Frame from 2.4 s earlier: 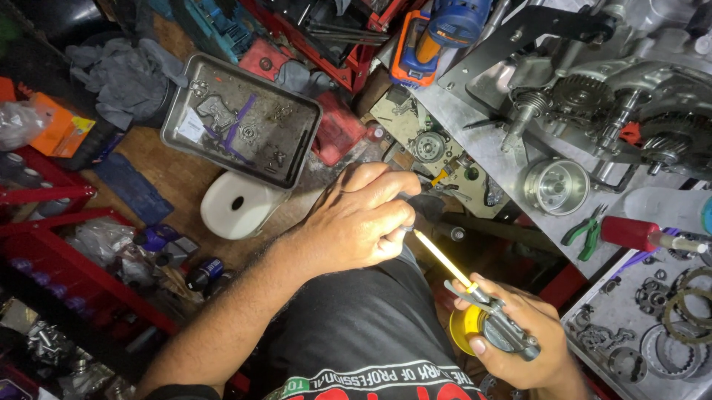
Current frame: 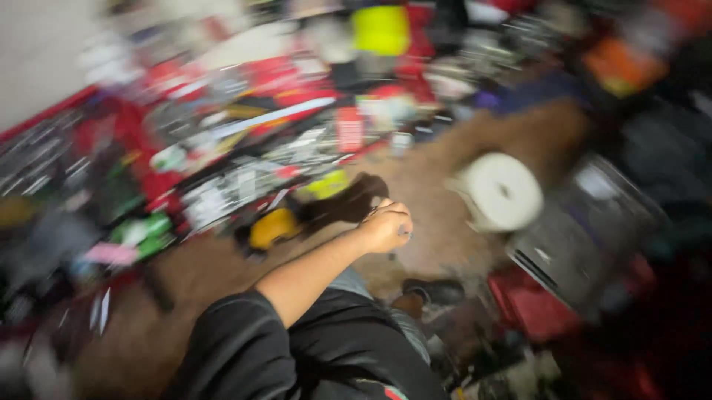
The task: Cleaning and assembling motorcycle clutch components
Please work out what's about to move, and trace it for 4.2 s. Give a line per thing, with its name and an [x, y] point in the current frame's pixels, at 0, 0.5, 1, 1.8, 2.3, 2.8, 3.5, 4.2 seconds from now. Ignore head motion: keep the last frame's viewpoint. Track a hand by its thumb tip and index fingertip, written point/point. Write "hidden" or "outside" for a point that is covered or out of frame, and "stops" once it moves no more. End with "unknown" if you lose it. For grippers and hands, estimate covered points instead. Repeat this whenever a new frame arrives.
small dark oil seal: [404, 232] [228, 227] [29, 249] [4, 213] [19, 216] [14, 214] stops
left hand: [409, 235]/[407, 230] [236, 229]/[233, 226] [36, 242]/[32, 242] [6, 212]/[15, 215] [14, 217]/[27, 216] [10, 218]/[20, 217] stops

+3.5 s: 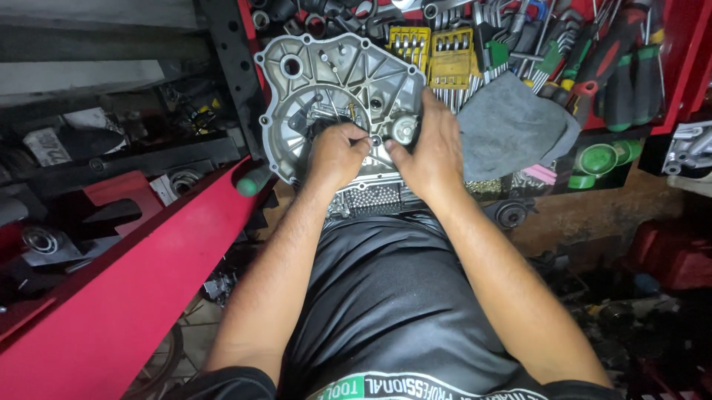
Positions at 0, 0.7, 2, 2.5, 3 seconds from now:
left hand: [371, 144]/[371, 139] [371, 140]/[369, 143] [375, 141]/[367, 138] [376, 143]/[366, 139] [385, 162]/[357, 152]
right hand: [392, 146]/[427, 91] [377, 141]/[438, 66] [577, 82]/[584, 66] outside outside

